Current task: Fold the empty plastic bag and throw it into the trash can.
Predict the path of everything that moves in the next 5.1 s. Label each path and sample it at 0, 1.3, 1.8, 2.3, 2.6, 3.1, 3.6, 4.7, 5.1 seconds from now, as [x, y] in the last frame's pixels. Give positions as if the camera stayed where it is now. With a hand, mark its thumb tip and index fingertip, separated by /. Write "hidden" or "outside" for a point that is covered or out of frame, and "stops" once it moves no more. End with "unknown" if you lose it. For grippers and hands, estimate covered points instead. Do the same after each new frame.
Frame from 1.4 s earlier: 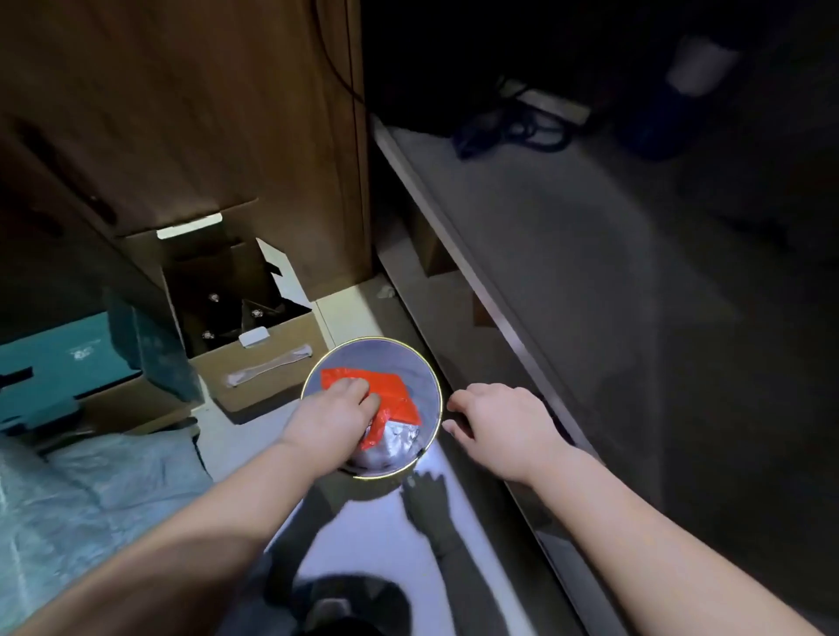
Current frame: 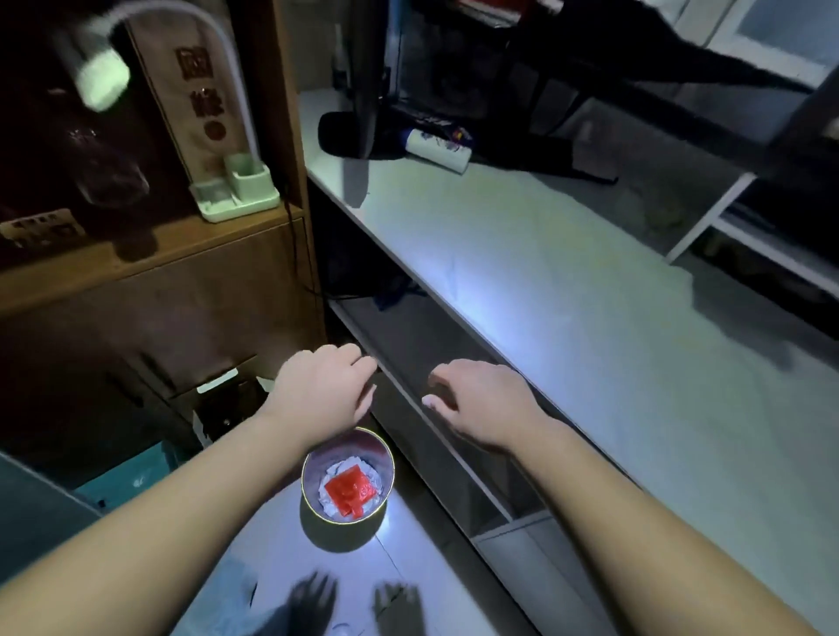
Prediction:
left hand: [360, 402]/[351, 389] outside outside outside outside outside outside outside outside
right hand: [423, 388]/[436, 384] outside outside outside outside outside outside outside outside

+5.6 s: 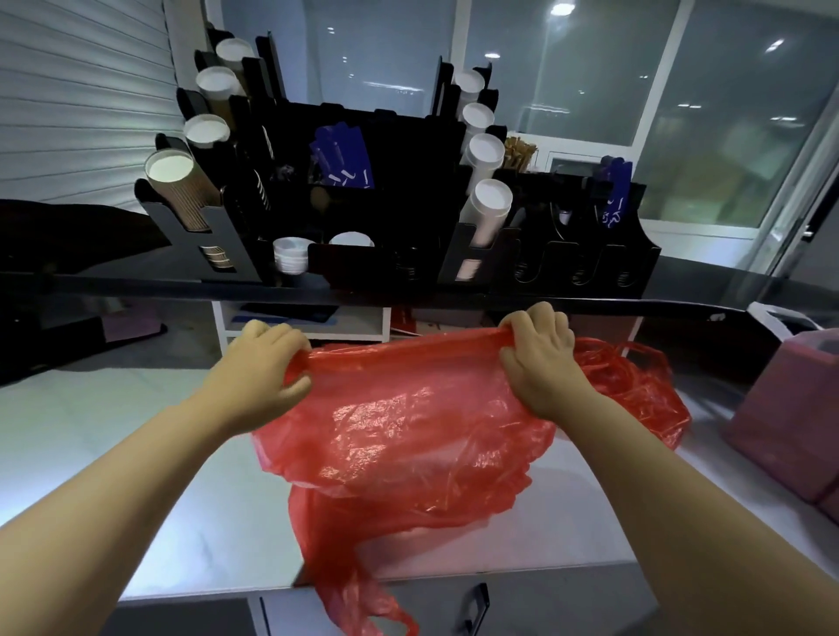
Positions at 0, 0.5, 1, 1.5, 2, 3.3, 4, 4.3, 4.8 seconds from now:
red plastic bag with handles: [400, 439] [387, 360] [396, 386] [488, 338] [442, 464] [442, 452] [445, 448] [429, 451] [440, 461]
left hand: [310, 375]/[301, 366] [265, 281]/[262, 258] [261, 298]/[265, 290] [351, 257]/[351, 228] [337, 456]/[348, 406] [349, 537]/[367, 488] [332, 523]/[354, 487] [291, 541]/[327, 518] [386, 549]/[381, 524]
right hand: [506, 343]/[501, 327] [552, 280]/[555, 270] [557, 293]/[554, 286] [621, 254]/[624, 249] [359, 437]/[361, 394] [508, 504]/[519, 484] [559, 472]/[552, 450] [569, 503]/[541, 494] [563, 530]/[544, 508]

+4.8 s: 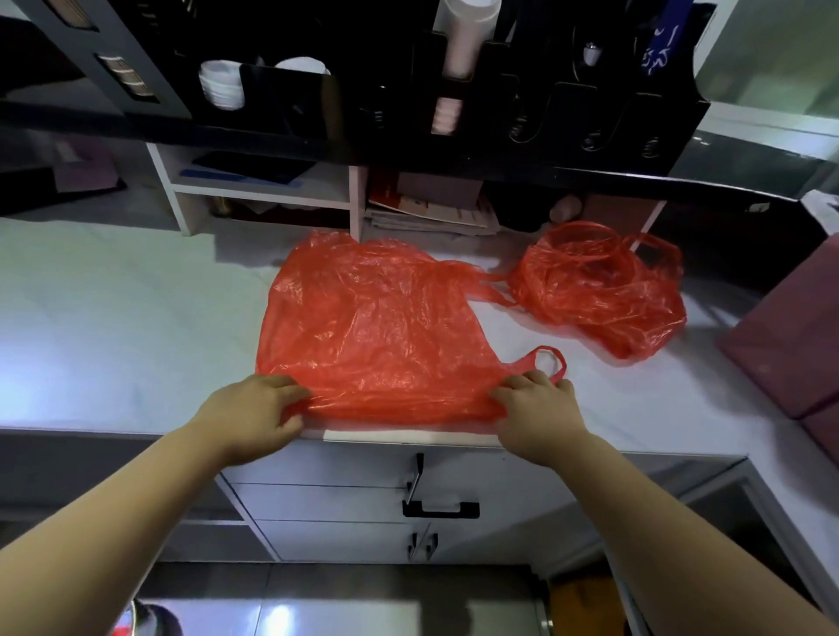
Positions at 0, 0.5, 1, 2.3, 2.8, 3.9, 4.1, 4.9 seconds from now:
red plastic bag with handles: [380, 334] [373, 328] [383, 340] [385, 340] [385, 342] [362, 335] [351, 337] [343, 337]
left hand: [304, 411]/[314, 390] [353, 382]/[340, 344] [345, 403]/[343, 352] [331, 336]/[321, 301] [330, 335]/[327, 301] [307, 241]/[305, 243] [277, 228]/[278, 228] [269, 231]/[265, 237]
right hand: [501, 413]/[490, 392] [370, 379]/[373, 339] [437, 394]/[446, 357] [358, 342]/[371, 301] [428, 333]/[454, 315] [347, 247]/[367, 258] [358, 244]/[384, 257] [403, 242]/[434, 261]

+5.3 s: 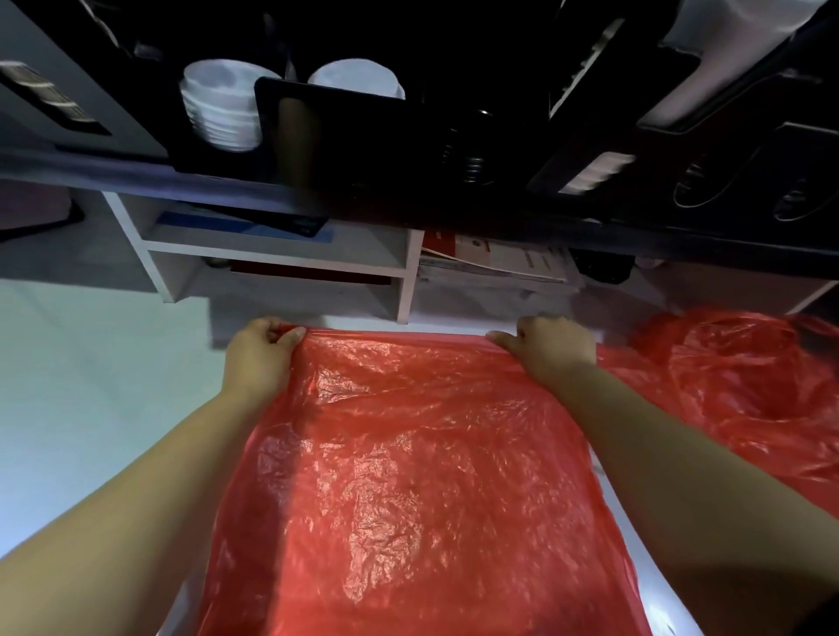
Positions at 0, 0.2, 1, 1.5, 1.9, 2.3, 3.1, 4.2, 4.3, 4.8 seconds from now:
red plastic bag with handles: [419, 485] [423, 482] [413, 491] [418, 503] [412, 499] [422, 499] [429, 508] [407, 512] [408, 507] [423, 528]
left hand: [298, 323]/[293, 325] [310, 322]/[296, 321] [334, 393]/[331, 344] [339, 390]/[334, 344] [335, 371]/[328, 332] [423, 404]/[409, 356] [421, 400]/[413, 360] [344, 475]/[331, 397] [349, 469]/[335, 392] [323, 507]/[311, 482]
right hand: [490, 330]/[530, 348] [485, 326]/[502, 310] [340, 390]/[357, 343] [457, 388]/[480, 348] [453, 385]/[478, 347] [443, 387]/[465, 351] [501, 399]/[526, 358] [427, 473]/[446, 405] [424, 463]/[453, 403] [447, 508]/[456, 492]

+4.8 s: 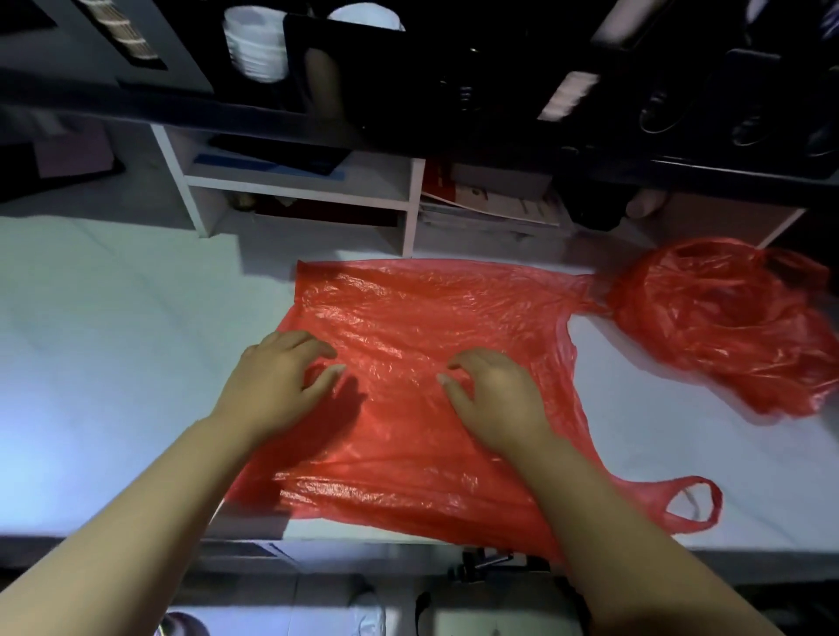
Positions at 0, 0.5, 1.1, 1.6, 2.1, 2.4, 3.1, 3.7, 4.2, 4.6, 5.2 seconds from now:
red plastic bag with handles: [422, 396] [434, 414] [431, 399] [424, 363] [405, 335] [400, 337] [407, 334] [399, 337] [405, 340] [403, 338] [407, 327]
left hand: [341, 366]/[331, 361] [358, 517]/[340, 470] [309, 538]/[324, 485] [306, 404]/[296, 373] [299, 365]/[285, 369] [283, 359]/[275, 359] [321, 377]/[315, 371] [316, 385]/[326, 338] [334, 407]/[328, 339] [306, 423]/[320, 384] [297, 384]/[304, 351]
right hand: [441, 377]/[450, 372] [413, 551]/[411, 468] [476, 514]/[457, 481] [448, 397]/[483, 390] [378, 377]/[386, 351] [371, 368]/[386, 350] [355, 376]/[389, 351] [412, 399]/[420, 349] [490, 379]/[525, 345] [395, 429]/[394, 382] [422, 376]/[406, 355]

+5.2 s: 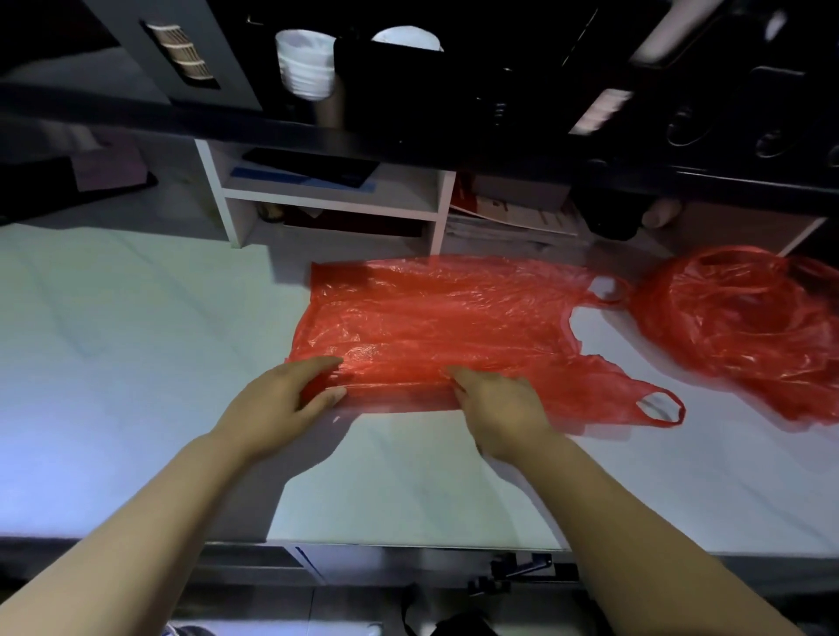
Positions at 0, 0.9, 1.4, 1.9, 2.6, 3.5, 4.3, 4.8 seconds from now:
red plastic bag with handles: [443, 334] [454, 344] [454, 343] [457, 345] [460, 348] [465, 341] [497, 380] [495, 392]
left hand: [342, 389]/[343, 358] [327, 346]/[303, 353] [372, 365]/[352, 364] [373, 374]/[370, 337] [383, 396]/[371, 346] [349, 386]/[344, 348] [348, 353]/[329, 321] [384, 374]/[389, 350]
right hand: [459, 383]/[441, 362] [443, 336]/[471, 342] [443, 347]/[459, 329] [419, 384]/[425, 342] [480, 391]/[503, 338] [485, 345]/[477, 339] [417, 375]/[428, 346] [401, 381]/[417, 338]

